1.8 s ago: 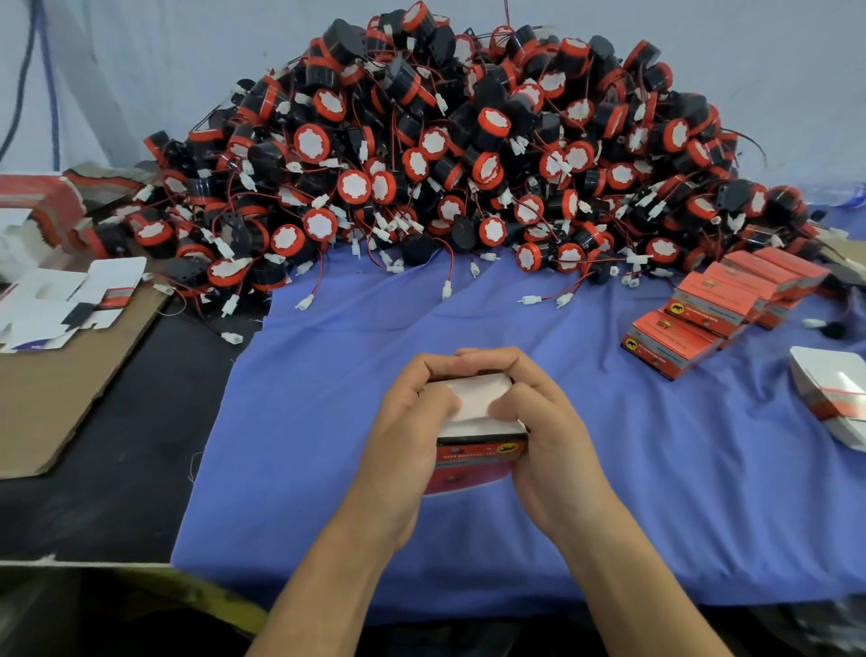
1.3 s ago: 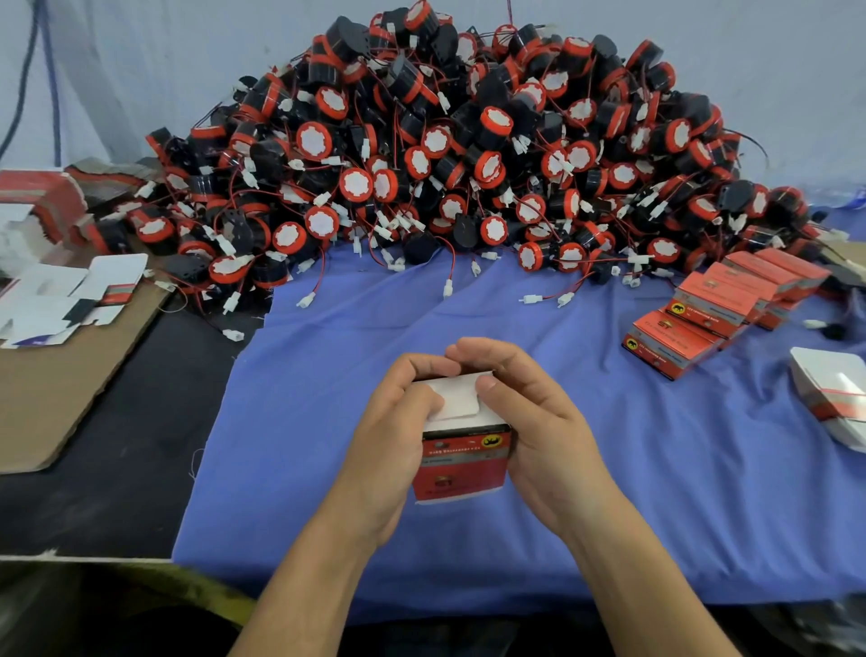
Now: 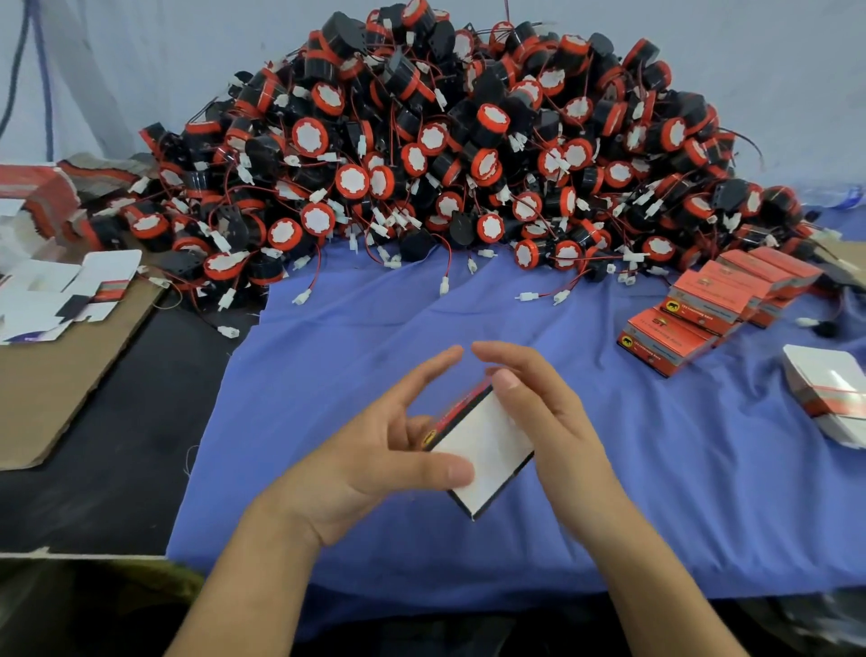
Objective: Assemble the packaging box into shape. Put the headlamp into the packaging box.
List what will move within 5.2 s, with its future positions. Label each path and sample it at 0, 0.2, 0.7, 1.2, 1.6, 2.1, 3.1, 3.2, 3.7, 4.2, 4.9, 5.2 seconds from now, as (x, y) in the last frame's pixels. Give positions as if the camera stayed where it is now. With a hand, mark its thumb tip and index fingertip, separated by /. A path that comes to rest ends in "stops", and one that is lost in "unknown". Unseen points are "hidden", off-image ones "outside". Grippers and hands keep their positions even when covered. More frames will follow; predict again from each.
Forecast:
red packaging box: (479, 444) (464, 405) (455, 409) (461, 423) (461, 423) (461, 423) (461, 423) (461, 423) (473, 431) (468, 417) (460, 403) (454, 392)
red and black wired headlamp: (417, 244) (417, 244) (417, 244) (417, 244) (417, 244) (421, 238) (460, 334) (453, 351) (460, 401) (458, 406) (457, 406) (451, 403)
left hand: (474, 473)/(468, 352) (456, 470)/(511, 349) (451, 447)/(434, 371) (378, 343)/(383, 324) (414, 274)/(402, 251) (412, 273)/(408, 237) (501, 368)/(455, 310) (488, 387)/(450, 329) (495, 439)/(467, 377) (467, 426)/(457, 421) (453, 443)/(464, 407) (456, 439)/(467, 416)
right hand: (498, 375)/(468, 359) (479, 419)/(481, 347) (458, 445)/(468, 391) (529, 338)/(501, 331) (424, 268)/(430, 245) (418, 264)/(440, 230) (546, 284)/(566, 272) (536, 302)/(556, 266) (485, 365)/(471, 363) (493, 381)/(478, 376) (491, 368)/(481, 367) (474, 383)/(471, 375)

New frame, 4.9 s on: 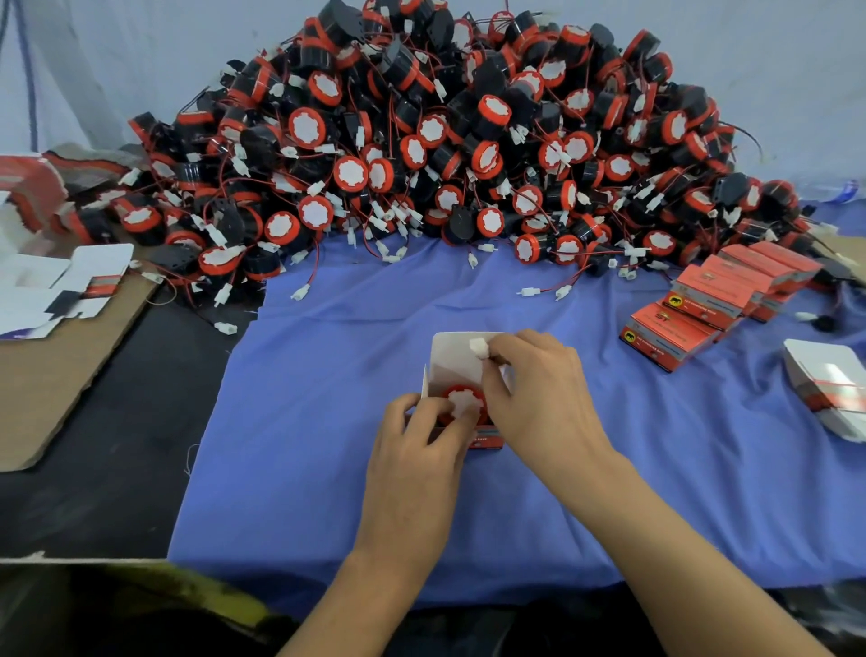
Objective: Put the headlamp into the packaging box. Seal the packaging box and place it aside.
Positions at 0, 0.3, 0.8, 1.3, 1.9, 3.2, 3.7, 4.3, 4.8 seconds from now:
red packaging box: (463, 400) (457, 388) (464, 373) (466, 379) (474, 401) (468, 398) (465, 412) stops
left hand: (459, 440)/(470, 404) (462, 436)/(474, 413) (446, 443)/(456, 430) (446, 436)/(446, 398) (467, 428)/(445, 432) (444, 413)/(455, 400) (445, 422)/(428, 373) (449, 445)/(452, 405) (452, 424)/(463, 393)
right hand: (497, 364)/(488, 363) (480, 379)/(478, 371) (458, 393)/(435, 395) (441, 400)/(432, 392) (490, 400)/(477, 364) (505, 405)/(488, 394) (505, 416)/(501, 376) (504, 433)/(483, 405) (496, 422)/(479, 374)

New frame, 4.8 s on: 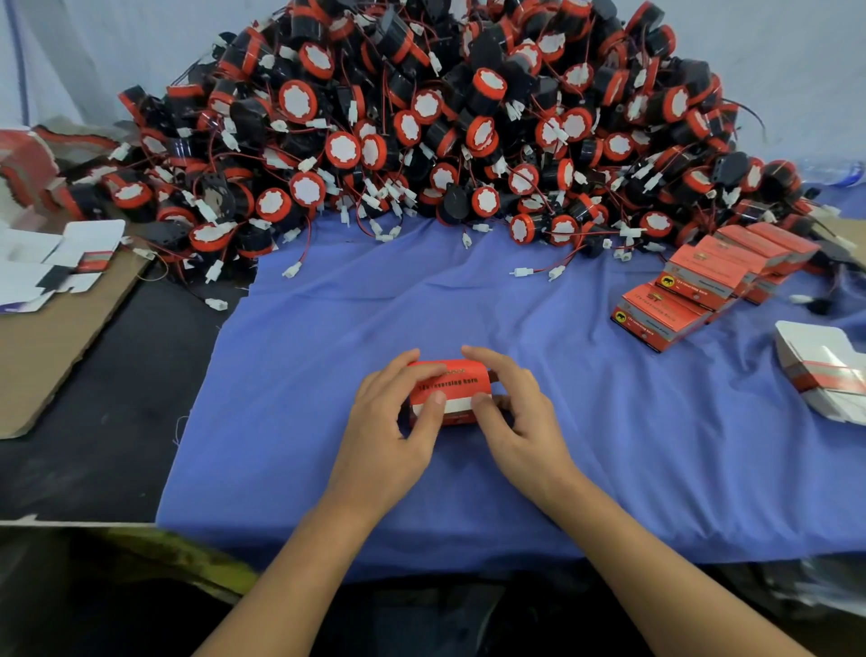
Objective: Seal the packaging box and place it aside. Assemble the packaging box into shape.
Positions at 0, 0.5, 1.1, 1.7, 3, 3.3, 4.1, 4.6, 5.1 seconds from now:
red packaging box: (449, 390) (448, 388) (443, 385) (443, 384) (680, 276) (677, 284) stops
red packaging box: (825, 374) (825, 374) (825, 374) (825, 374) (825, 374) (825, 374) outside outside (851, 354)
left hand: (437, 398)/(448, 367) (432, 393)/(444, 365) (431, 399)/(432, 394) (429, 416)/(437, 402) (653, 312)/(653, 263) (634, 339)/(636, 268) (823, 381)/(842, 374) (824, 389)/(816, 383) (766, 360)/(780, 342)
right hand: (481, 397)/(464, 349) (480, 392)/(462, 366) (473, 397)/(467, 384) (474, 410)/(467, 399) (681, 321)/(707, 278) (669, 349)/(706, 287) (840, 395)/(862, 378) (822, 404)/(842, 380) (857, 381)/outside

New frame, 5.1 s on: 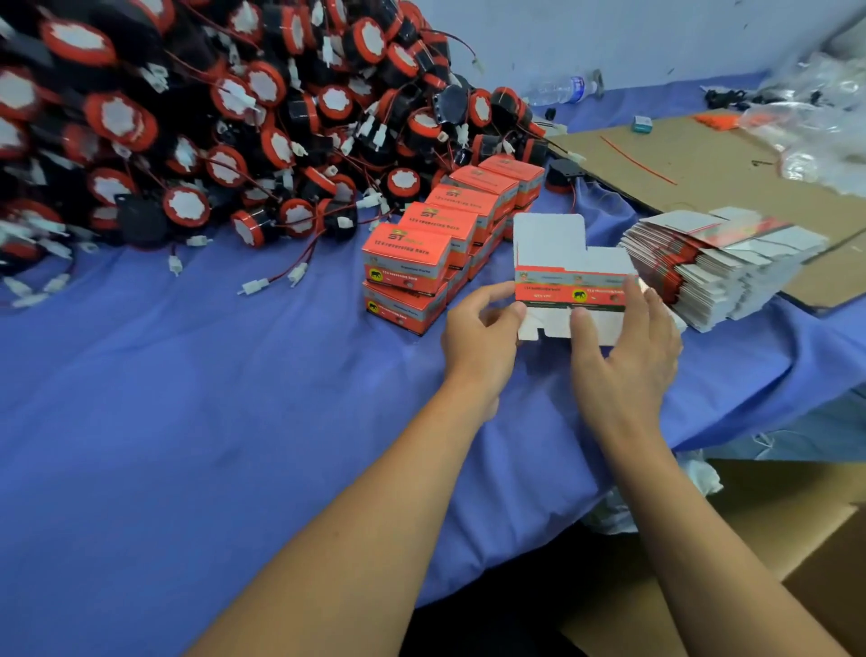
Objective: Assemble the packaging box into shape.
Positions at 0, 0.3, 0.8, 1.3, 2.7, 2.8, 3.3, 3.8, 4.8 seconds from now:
red packaging box: (574, 284) (506, 312) (104, 465) (68, 479) outside outside outside outside outside
left hand: (515, 311)/(521, 287) (440, 342)/(447, 311) outside/(15, 493) (78, 555)/(24, 496) outside outside outside outside outside
right hand: (583, 312)/(626, 278) (576, 326)/(578, 290) (255, 442)/(201, 397) (114, 518)/(167, 400) (62, 570)/(37, 454) (56, 597)/(27, 455) (16, 572)/(83, 415) outside/(35, 433) outside

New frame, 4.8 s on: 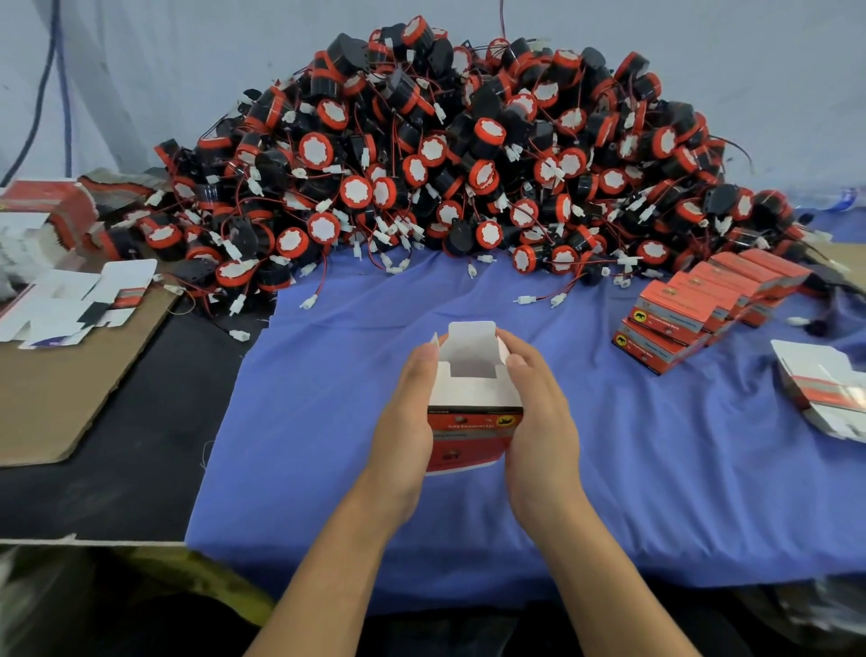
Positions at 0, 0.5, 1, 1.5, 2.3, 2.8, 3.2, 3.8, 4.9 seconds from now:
red packaging box: (474, 409) (478, 414) (481, 421) (484, 422) (475, 424) (481, 432) (474, 432) (493, 439) (447, 408)
left hand: (432, 345)/(465, 340) (447, 356)/(481, 343) (440, 352)/(487, 342) (471, 369)/(491, 353) (455, 384)/(483, 350) (463, 401)/(493, 388) (461, 422)/(483, 381) (477, 412)/(490, 389) (458, 440)/(387, 322)
right hand: (510, 360)/(483, 331) (505, 379)/(490, 345) (466, 395)/(479, 351) (487, 394)/(482, 363) (489, 391)/(477, 356) (502, 369)/(501, 396) (496, 418)/(478, 373) (534, 375)/(495, 393) (470, 450)/(473, 388)

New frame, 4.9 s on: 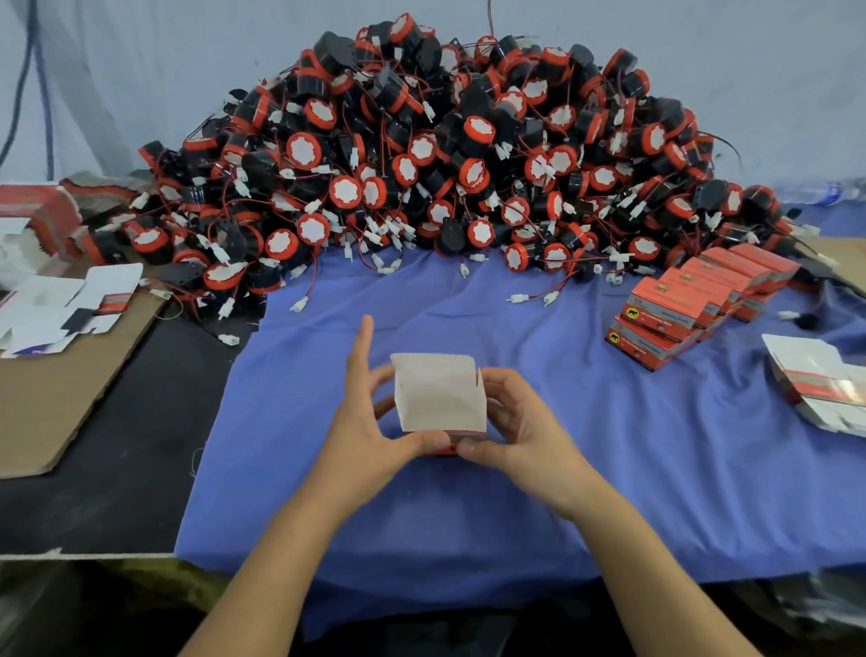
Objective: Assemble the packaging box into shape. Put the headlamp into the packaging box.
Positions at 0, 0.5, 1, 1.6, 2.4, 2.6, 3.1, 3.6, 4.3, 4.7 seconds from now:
red packaging box: (441, 409) (440, 397) (442, 392) (453, 395) (456, 401) (456, 401) (456, 401) (456, 401) (467, 396) (457, 395)
red and black wired headlamp: (518, 256) (518, 256) (518, 256) (518, 256) (518, 256) (517, 252) (471, 245) (436, 279) (456, 373) (456, 388)
left hand: (451, 442)/(378, 324) (437, 440)/(422, 374) (439, 429)/(418, 381) (412, 444)/(409, 375) (490, 273)/(502, 235) (518, 276)/(516, 244) (487, 254)/(479, 225) (463, 296)/(437, 245) (482, 372)/(456, 359) (425, 417)/(441, 405)
right hand: (464, 451)/(467, 389) (455, 432)/(464, 375) (468, 429)/(466, 380) (520, 431)/(482, 371) (506, 279)/(538, 244) (513, 279)/(541, 243) (508, 268)/(511, 244) (488, 250)/(524, 214) (483, 348)/(477, 353) (483, 364)/(474, 369)

